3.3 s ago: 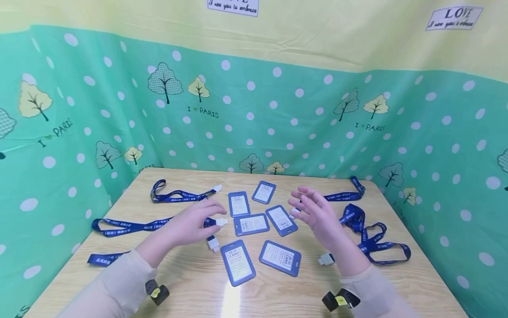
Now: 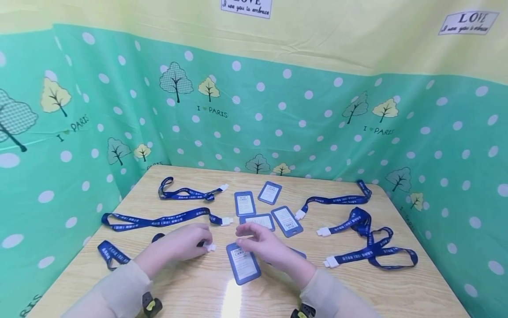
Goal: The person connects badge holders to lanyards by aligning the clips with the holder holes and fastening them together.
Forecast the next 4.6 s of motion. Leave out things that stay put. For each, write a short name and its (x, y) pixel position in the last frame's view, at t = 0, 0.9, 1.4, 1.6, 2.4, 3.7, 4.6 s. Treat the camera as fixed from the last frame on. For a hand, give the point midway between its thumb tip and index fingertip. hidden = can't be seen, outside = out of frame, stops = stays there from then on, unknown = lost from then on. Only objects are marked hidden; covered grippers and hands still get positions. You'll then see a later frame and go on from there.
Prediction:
right hand: (232, 237) (239, 231) (248, 226) (251, 226) (241, 255) (238, 269) (241, 269)

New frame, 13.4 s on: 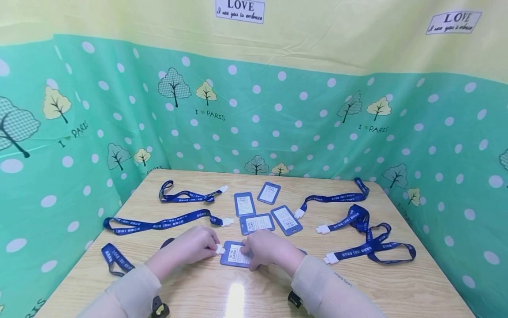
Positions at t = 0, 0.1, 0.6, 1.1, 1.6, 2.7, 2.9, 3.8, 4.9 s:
left hand: (214, 256) (214, 256) (214, 255) (214, 256) (215, 257) (214, 261) (213, 261) (215, 260) (221, 217)
right hand: (240, 264) (240, 264) (240, 264) (240, 264) (240, 264) (240, 264) (240, 265) (240, 266) (257, 206)

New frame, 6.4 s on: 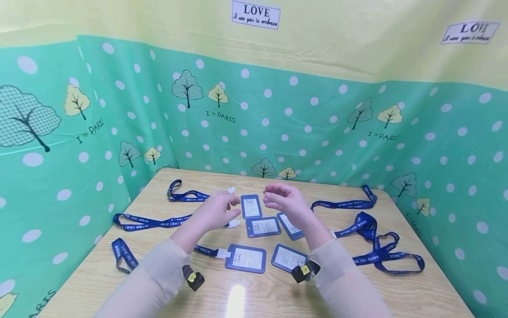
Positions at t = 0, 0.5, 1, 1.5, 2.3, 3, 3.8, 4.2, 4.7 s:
left hand: (238, 209) (236, 218) (235, 222) (232, 224) (232, 226) (230, 226) (223, 234) stops
right hand: (263, 191) (258, 200) (255, 207) (254, 209) (255, 211) (255, 214) (245, 224) (245, 226) (255, 215)

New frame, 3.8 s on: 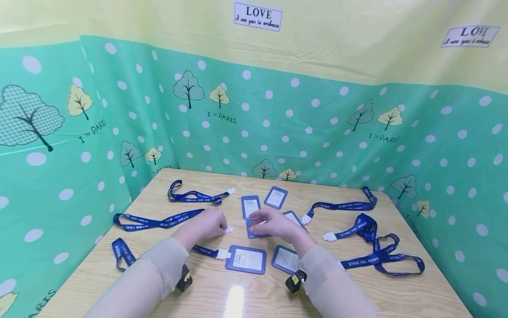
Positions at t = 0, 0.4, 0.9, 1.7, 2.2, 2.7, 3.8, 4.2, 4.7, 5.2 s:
right hand: (246, 224) (245, 226) (255, 216) (266, 206) (265, 218) (264, 227) (261, 233) (260, 234) (258, 237) (253, 238)

